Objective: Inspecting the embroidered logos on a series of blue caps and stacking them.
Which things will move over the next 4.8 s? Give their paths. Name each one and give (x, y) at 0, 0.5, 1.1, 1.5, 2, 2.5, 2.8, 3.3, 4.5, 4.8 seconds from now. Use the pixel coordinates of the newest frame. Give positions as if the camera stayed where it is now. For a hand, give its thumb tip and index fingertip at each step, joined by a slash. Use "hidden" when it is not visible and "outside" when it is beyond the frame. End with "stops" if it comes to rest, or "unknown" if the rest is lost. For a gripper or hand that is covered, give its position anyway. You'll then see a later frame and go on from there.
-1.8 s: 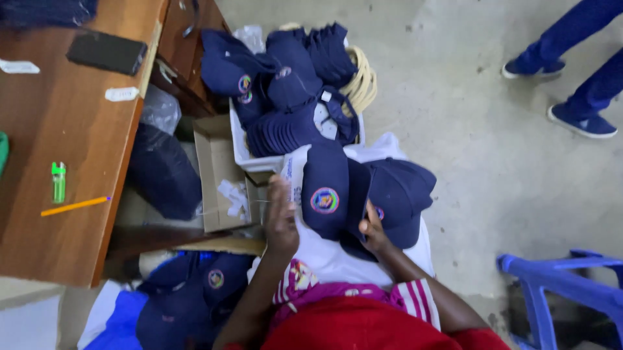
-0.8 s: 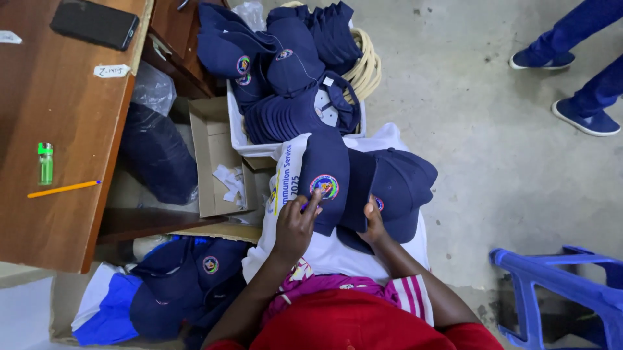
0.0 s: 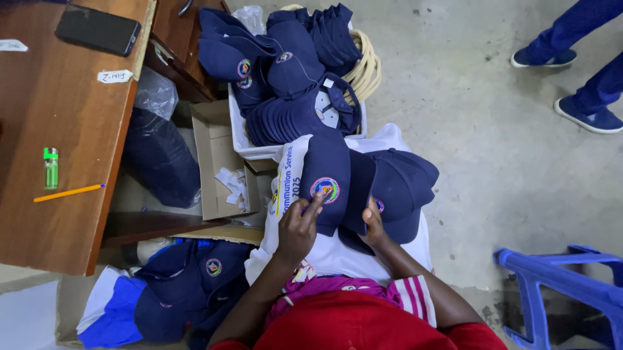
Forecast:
small purple thread snips: (311, 203) (307, 200) (307, 197) (306, 197) (302, 196) (302, 197) (297, 198) (302, 197) (314, 201) (310, 216)
left hand: (321, 208)/(322, 194) (311, 204)/(311, 187) (307, 203)/(310, 187) (309, 203)/(311, 188) (305, 200)/(311, 186) (306, 202)/(312, 187) (302, 199)/(306, 182) (305, 201)/(310, 190) (325, 209)/(329, 194) (335, 217)/(314, 175)
right hand: (366, 212)/(353, 182) (361, 223)/(357, 182) (359, 221)/(358, 178) (360, 223)/(359, 178) (361, 225)/(356, 177) (358, 225)/(356, 177) (357, 224)/(356, 178) (355, 228)/(356, 178) (353, 221)/(355, 178) (355, 219)/(358, 177)

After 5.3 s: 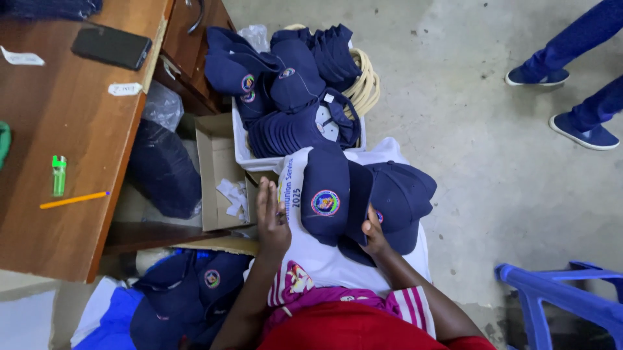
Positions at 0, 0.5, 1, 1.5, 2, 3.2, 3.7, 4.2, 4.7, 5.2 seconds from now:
navy cap with round embroidered logo: (333, 193) (330, 198) (180, 252) hidden hidden hidden hidden hidden hidden hidden
navy cap with round embroidered logo: (396, 206) (396, 206) (377, 208) (369, 207) (364, 211) (330, 198) (333, 187) (329, 184) (338, 193) (335, 192)
small purple thread snips: (278, 212) (275, 210) (187, 254) (319, 213) (322, 177) (272, 188) (271, 190) (276, 202) (284, 202) (312, 209)
left hand: (282, 205)/(272, 182) (278, 189)/(286, 193) (199, 254)/(204, 246) (323, 219)/(337, 205) (342, 174)/(342, 180) (278, 176)/(293, 170) (283, 181)/(291, 178) (288, 189)/(294, 192) (295, 194)/(297, 207) (323, 206)/(320, 188)
right hand: (364, 222)/(357, 190) (365, 224)/(356, 203) (335, 248)/(337, 231) (360, 249)/(351, 244) (357, 267)/(356, 252) (372, 206)/(365, 203) (383, 192)/(377, 179) (356, 207)/(347, 200) (368, 203)/(348, 194) (353, 210)/(340, 197)

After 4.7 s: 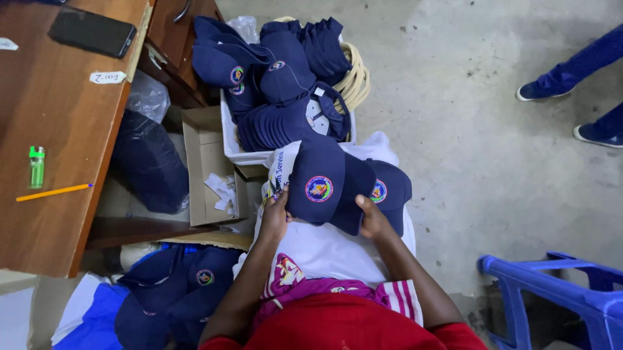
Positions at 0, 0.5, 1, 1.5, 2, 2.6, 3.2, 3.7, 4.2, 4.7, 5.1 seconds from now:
small purple thread snips: (274, 195) (303, 201) (268, 194) (301, 203) (284, 191) (297, 200) (294, 202) (300, 202) (301, 202) (302, 201) (294, 201)
left hand: (285, 186)/(287, 200) (313, 198)/(310, 180) (283, 186)/(282, 187) (306, 197)/(313, 186) (298, 184)/(297, 185) (300, 207)/(296, 188) (294, 211)/(293, 196) (299, 210)/(299, 196) (297, 208)/(299, 197) (298, 208)/(300, 197) (295, 207)/(294, 194)
right hand: (357, 195)/(338, 187) (343, 202)/(330, 190) (344, 195)/(332, 187) (345, 197)/(331, 191) (341, 199)/(330, 189) (342, 204)/(332, 187) (351, 191)/(340, 184) (347, 195)/(335, 185) (351, 191)/(337, 183) (348, 189)/(338, 182) (345, 195)/(335, 187)

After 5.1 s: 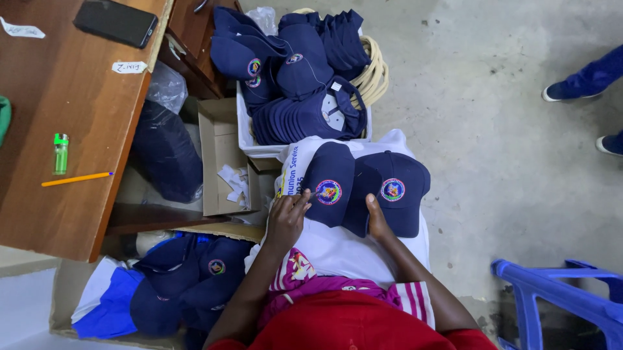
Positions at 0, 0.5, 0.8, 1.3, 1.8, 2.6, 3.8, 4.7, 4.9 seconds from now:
small purple thread snips: (310, 197) (310, 196) (308, 190) (304, 191) (308, 198) (307, 200) (310, 201) (319, 207) (320, 207)
left hand: (310, 203)/(310, 190) (308, 201)/(311, 192) (310, 199)/(318, 187) (304, 199)/(313, 194) (314, 204)/(318, 193) (314, 203)/(317, 192) (316, 203)/(319, 187) (324, 212)/(319, 197) (324, 211)/(318, 198)
right hand: (361, 193)/(351, 185) (360, 195)/(350, 185) (362, 200)/(352, 189) (363, 199)/(353, 190) (357, 201)/(349, 187) (359, 201)/(352, 187) (361, 200)/(354, 190) (356, 206)/(345, 192) (357, 205)/(346, 189)

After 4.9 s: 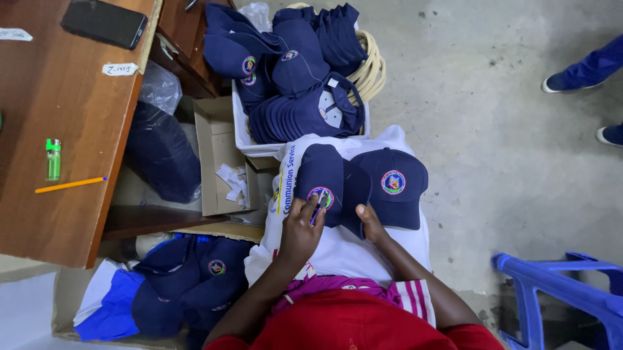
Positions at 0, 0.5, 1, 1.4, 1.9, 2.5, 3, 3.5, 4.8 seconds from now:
right hand: (356, 203)/(344, 187) (356, 200)/(345, 184) (354, 202)/(344, 184) (356, 204)/(345, 185) (353, 205)/(346, 184) (354, 204)/(348, 187) (355, 207)/(348, 193) (365, 195)/(356, 185) (368, 189)/(362, 185)

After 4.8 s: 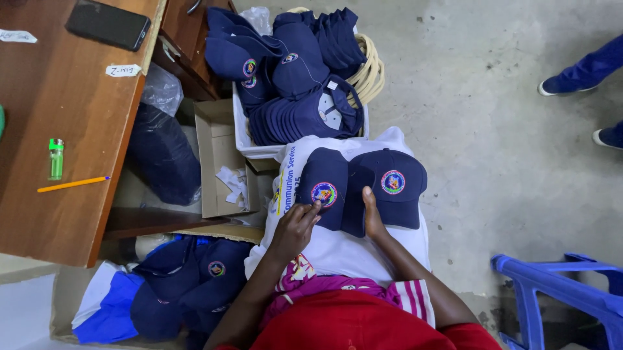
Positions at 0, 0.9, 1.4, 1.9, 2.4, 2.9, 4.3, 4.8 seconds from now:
left hand: (320, 218)/(320, 204) (320, 216)/(323, 206) (318, 212)/(318, 199) (317, 213)/(319, 201) (319, 213)/(323, 202) (310, 212)/(315, 199) (311, 207)/(316, 198) (313, 207)/(318, 197)

